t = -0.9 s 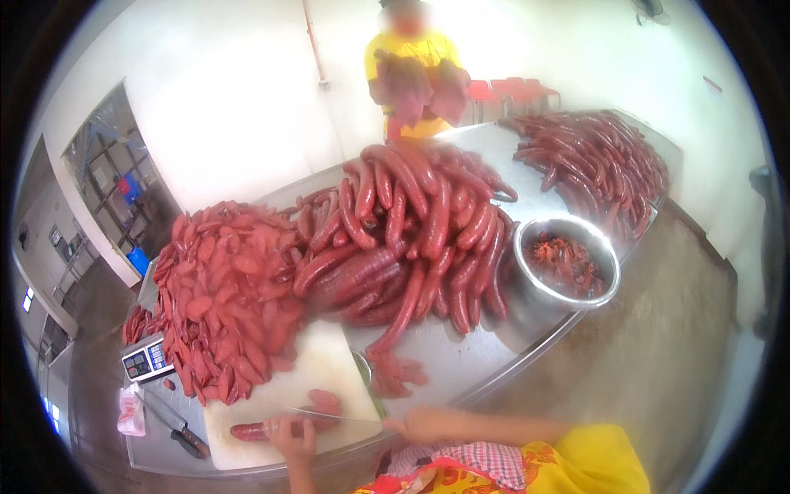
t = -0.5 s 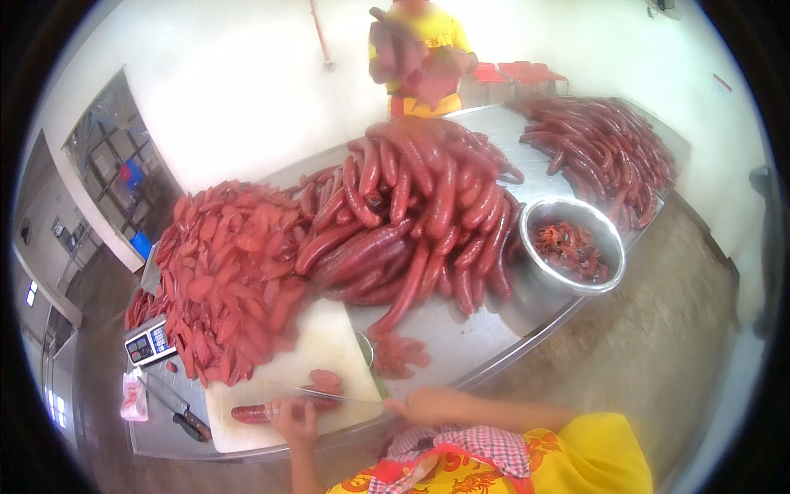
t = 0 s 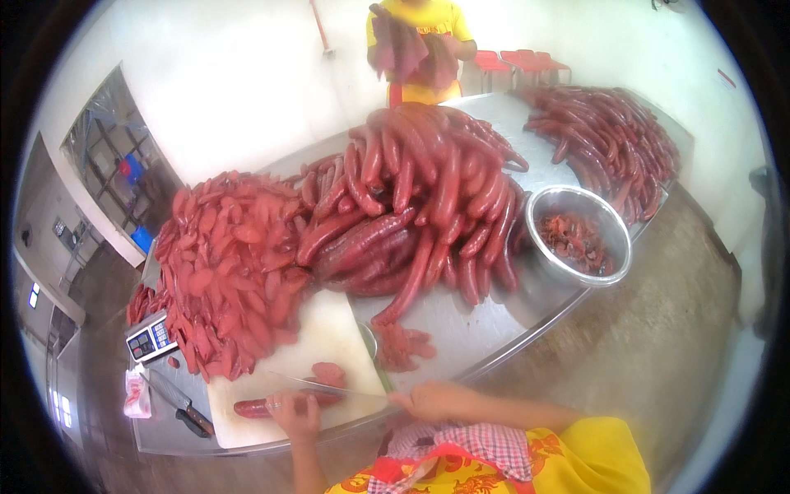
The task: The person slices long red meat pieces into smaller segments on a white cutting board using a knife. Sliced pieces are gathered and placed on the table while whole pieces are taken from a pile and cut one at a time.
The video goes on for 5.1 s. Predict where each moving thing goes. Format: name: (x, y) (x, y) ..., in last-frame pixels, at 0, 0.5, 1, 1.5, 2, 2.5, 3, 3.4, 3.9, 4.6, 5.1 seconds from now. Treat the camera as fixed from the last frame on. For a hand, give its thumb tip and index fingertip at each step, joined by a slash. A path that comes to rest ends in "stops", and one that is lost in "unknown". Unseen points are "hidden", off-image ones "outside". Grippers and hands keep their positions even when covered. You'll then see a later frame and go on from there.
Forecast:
long kitchen knife: (346, 390) (342, 389) (338, 391) (334, 391) (338, 390) (362, 402) (345, 396) (380, 408) (322, 399) (315, 404) (288, 405)
long red sausage: (279, 404) (279, 403) (280, 405) (280, 405) (280, 405) (277, 405) (274, 407) (274, 407) (272, 408) (268, 409) (263, 409)
left hand: (312, 396)/(304, 399) (313, 396)/(306, 398) (313, 397)/(305, 399) (313, 398)/(306, 400) (314, 402)/(305, 401) (321, 407)/(310, 401) (323, 408)/(314, 401) (315, 414)/(307, 407) (303, 415)/(296, 410) (297, 419)/(288, 413) (297, 420)/(287, 411)
right hand: (390, 396)/(419, 408) (393, 395)/(421, 408) (377, 396)/(409, 413) (378, 396)/(409, 414) (382, 393)/(414, 407) (434, 408)/(461, 412) (403, 411)/(401, 403) (439, 414)/(466, 413) (371, 405)/(374, 398) (362, 411)/(388, 414) (330, 421)/(351, 418)

